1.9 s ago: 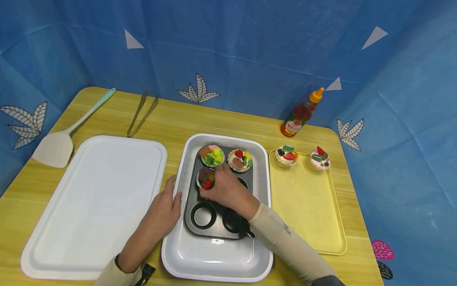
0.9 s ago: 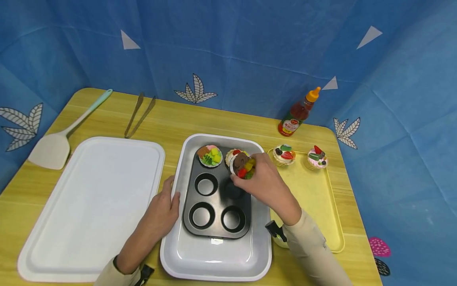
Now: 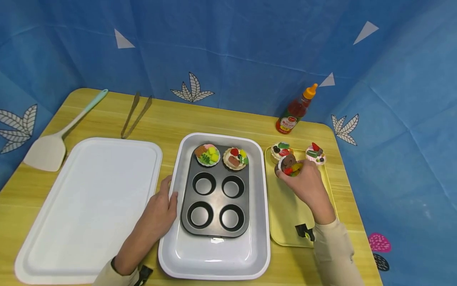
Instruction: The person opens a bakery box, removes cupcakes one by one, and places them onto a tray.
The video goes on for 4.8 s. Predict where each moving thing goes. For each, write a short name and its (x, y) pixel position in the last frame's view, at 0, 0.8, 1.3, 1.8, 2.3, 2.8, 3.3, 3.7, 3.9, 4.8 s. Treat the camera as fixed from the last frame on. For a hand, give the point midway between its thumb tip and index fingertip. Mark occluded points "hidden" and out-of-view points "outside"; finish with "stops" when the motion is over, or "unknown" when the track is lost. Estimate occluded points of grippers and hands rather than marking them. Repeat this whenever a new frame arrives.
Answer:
cupcake with brown, red and yellow toppings: (288, 166) (285, 176) stops
right hand: (286, 172) (285, 180) (285, 181) (285, 181) (286, 176) (287, 171) (252, 157) (235, 156) (232, 157) (232, 159)

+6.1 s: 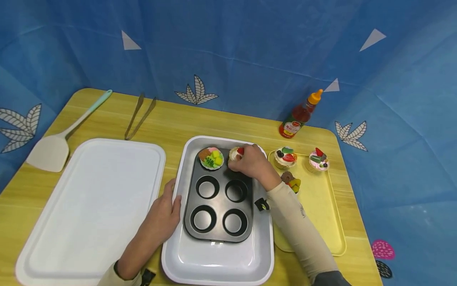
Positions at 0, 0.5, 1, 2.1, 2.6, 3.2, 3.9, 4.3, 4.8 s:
cream cupcake with strawberry and brown biscuit: (239, 156) (253, 152) (286, 155) (328, 178) (325, 183) (324, 184) (322, 184) (323, 184) (325, 187)
right hand: (237, 161) (253, 157) (284, 159) (323, 180) (323, 186) (321, 187) (320, 186) (319, 182) (328, 175)

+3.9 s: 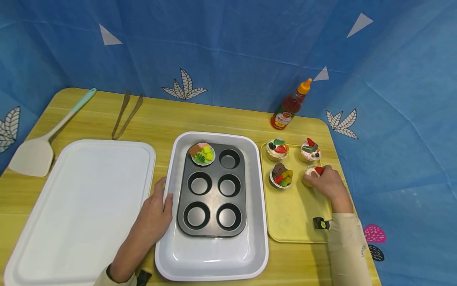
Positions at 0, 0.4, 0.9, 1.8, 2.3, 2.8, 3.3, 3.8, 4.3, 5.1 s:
right hand: (313, 176) (311, 174) (319, 166) (241, 143) (211, 150) (203, 153) (200, 155) (201, 156) (201, 159) (207, 154)

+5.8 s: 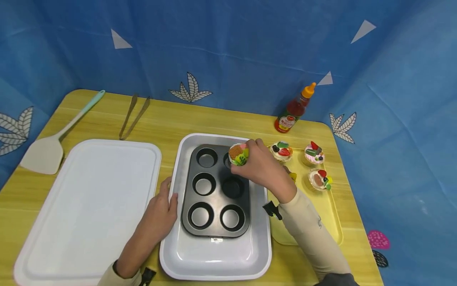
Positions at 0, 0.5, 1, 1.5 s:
cupcake with green, yellow and pink toppings: (240, 154) (271, 170) (294, 191) hidden
right hand: (240, 158) (270, 170) (292, 191) unknown

